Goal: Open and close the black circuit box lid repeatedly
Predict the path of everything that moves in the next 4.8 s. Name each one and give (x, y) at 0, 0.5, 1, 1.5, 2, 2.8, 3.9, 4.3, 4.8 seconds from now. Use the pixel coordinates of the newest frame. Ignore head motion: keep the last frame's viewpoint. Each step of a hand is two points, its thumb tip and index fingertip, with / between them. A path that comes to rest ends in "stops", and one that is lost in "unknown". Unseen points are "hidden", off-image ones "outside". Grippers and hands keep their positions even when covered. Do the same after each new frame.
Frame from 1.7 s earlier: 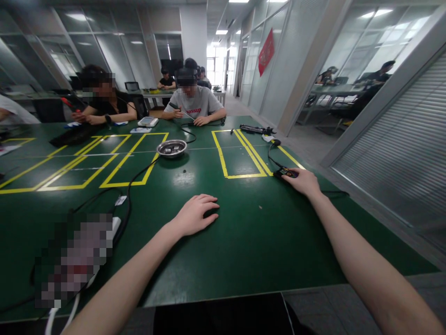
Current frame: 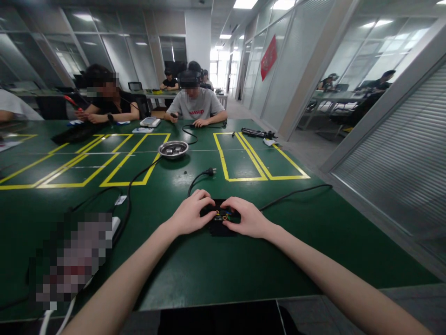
black circuit box base: (224, 231) (224, 231) (224, 231) (224, 231) (224, 231) (221, 221) stops
left hand: (214, 215)/(215, 210) (210, 214)/(208, 216) (210, 204)/(201, 214) (217, 232)/(213, 219) (213, 229)/(208, 216) (204, 218)/(202, 218) (207, 214)/(201, 220) (209, 214)/(202, 220) (206, 205)/(206, 203)
right hand: (226, 222)/(221, 211) (228, 218)/(223, 206) (234, 212)/(238, 215) (235, 218)/(238, 221) (232, 217)/(234, 219) (232, 217)/(235, 218) (234, 218)/(232, 221) (234, 219)/(233, 222) (228, 205)/(221, 198)

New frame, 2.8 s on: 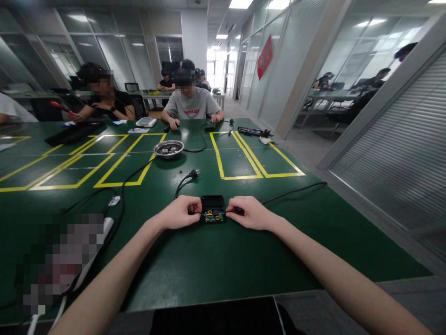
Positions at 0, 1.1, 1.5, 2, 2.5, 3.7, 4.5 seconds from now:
black circuit box lid: (213, 201) (213, 201) (213, 201) (213, 202) (214, 204) (214, 209) (215, 214)
left hand: (199, 217)/(198, 217) (203, 213)/(197, 219) (205, 213)/(198, 219) (202, 204)/(202, 202) (204, 206)/(201, 207) (207, 202)/(202, 209) (209, 211)/(205, 210)
right hand: (228, 216)/(231, 216) (230, 217)/(228, 219) (229, 217)/(229, 221) (224, 204)/(217, 197) (225, 205)/(219, 200) (225, 209)/(219, 210) (227, 219)/(221, 219)

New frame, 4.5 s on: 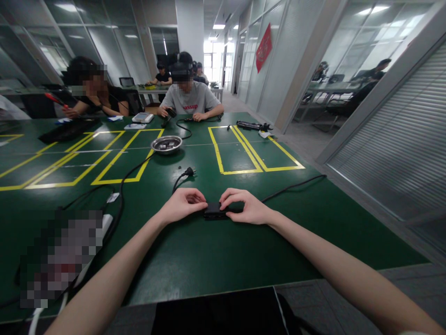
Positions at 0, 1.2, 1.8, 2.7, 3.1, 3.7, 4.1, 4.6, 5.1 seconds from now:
black circuit box base: (216, 216) (215, 216) (215, 215) (213, 209) (210, 205) (211, 204) (215, 204) (261, 160) (280, 165)
black circuit box lid: (215, 208) (214, 210) (215, 209) (211, 204) (210, 201) (211, 200) (215, 200) (260, 156) (280, 162)
left hand: (208, 206)/(205, 205) (211, 207)/(207, 211) (213, 221)/(210, 209) (217, 210)/(211, 208) (217, 207)/(214, 207) (214, 209)/(209, 201) (215, 206)/(205, 208) (211, 203)/(214, 196) (212, 207)/(215, 206)
right hand: (227, 214)/(221, 213) (221, 211)/(215, 212) (222, 216)/(213, 207) (223, 212)/(213, 204) (224, 209)/(213, 207) (221, 207)/(212, 198) (221, 214)/(206, 200) (258, 164)/(259, 148) (276, 166)/(283, 159)

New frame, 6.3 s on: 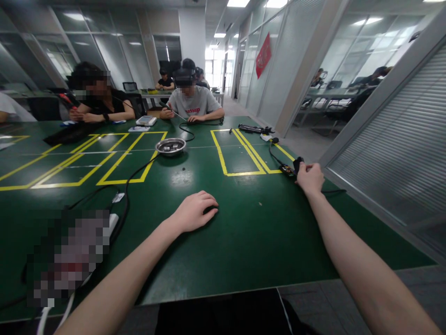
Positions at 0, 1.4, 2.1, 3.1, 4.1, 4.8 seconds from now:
black circuit box base: (289, 174) (289, 173) (286, 174) (228, 219) (222, 226) (219, 219)
black circuit box lid: (298, 166) (295, 166) (290, 168) (222, 200) (217, 195) (217, 195)
green circuit board with black power cord: (288, 170) (290, 170) (288, 170) (225, 213) (228, 207) (217, 207)
left hand: (217, 210)/(219, 210) (217, 212)/(221, 210) (217, 212)/(220, 210) (223, 224)/(218, 214) (217, 232)/(220, 206) (214, 214)/(215, 205)
right hand: (301, 165)/(302, 167) (285, 176)/(288, 172) (283, 175)/(288, 171) (227, 222)/(223, 213) (234, 208)/(236, 209) (223, 208)/(224, 208)

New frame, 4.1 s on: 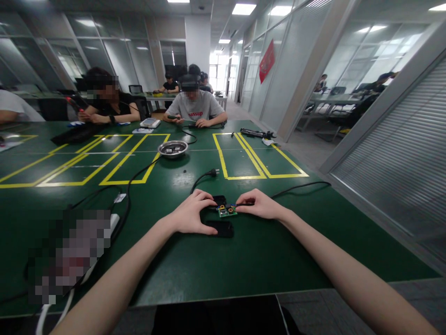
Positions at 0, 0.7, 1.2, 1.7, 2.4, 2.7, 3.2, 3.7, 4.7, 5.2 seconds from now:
black circuit box base: (220, 229) (217, 222) stops
green circuit board with black power cord: (227, 210) (216, 210) (215, 209) (212, 209) (211, 207) (211, 207) (213, 221) stops
left hand: (215, 235)/(219, 209) (213, 217)/(214, 208) (211, 216)/(211, 207) (201, 212)/(204, 206) (200, 209)/(200, 211) (200, 204)/(196, 213) (196, 222)/(194, 224) (197, 219)/(196, 220) (200, 221)/(194, 219) (202, 220)/(194, 222)
right hand: (233, 211)/(235, 212) (222, 211)/(223, 211) (226, 211)/(223, 211) (222, 215)/(216, 202) (223, 206)/(217, 204) (226, 205)/(223, 206) (226, 217)/(226, 219) (227, 215)/(225, 216) (227, 216)/(227, 220) (226, 220)/(228, 223)

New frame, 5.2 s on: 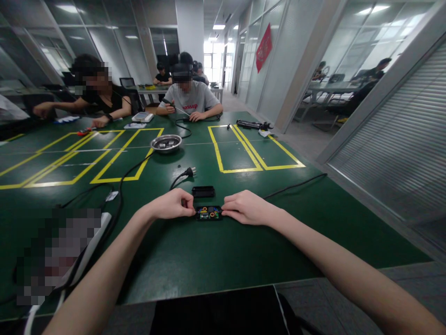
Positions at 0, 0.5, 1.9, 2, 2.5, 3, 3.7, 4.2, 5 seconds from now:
black circuit box base: (209, 215) (209, 212) (209, 212) (209, 212) (209, 212) (212, 212) (214, 207) stops
black circuit box lid: (203, 192) (203, 192) (208, 199) (207, 199) (207, 207) (211, 208) (214, 204) (214, 204) (210, 202)
left hand: (198, 216)/(189, 217) (194, 190)/(193, 189) (202, 196)/(201, 197) (201, 196)/(200, 197) (201, 215)/(202, 206) (202, 220)/(202, 209) (210, 212)/(212, 204) (214, 212)/(214, 203) (218, 200)/(212, 209)
right hand: (223, 214)/(225, 216) (219, 206)/(219, 202) (219, 196)/(214, 193) (218, 197)/(214, 194) (218, 210)/(217, 208) (220, 216)/(213, 208) (219, 210)/(213, 204) (215, 212)/(209, 202) (223, 206)/(216, 206)

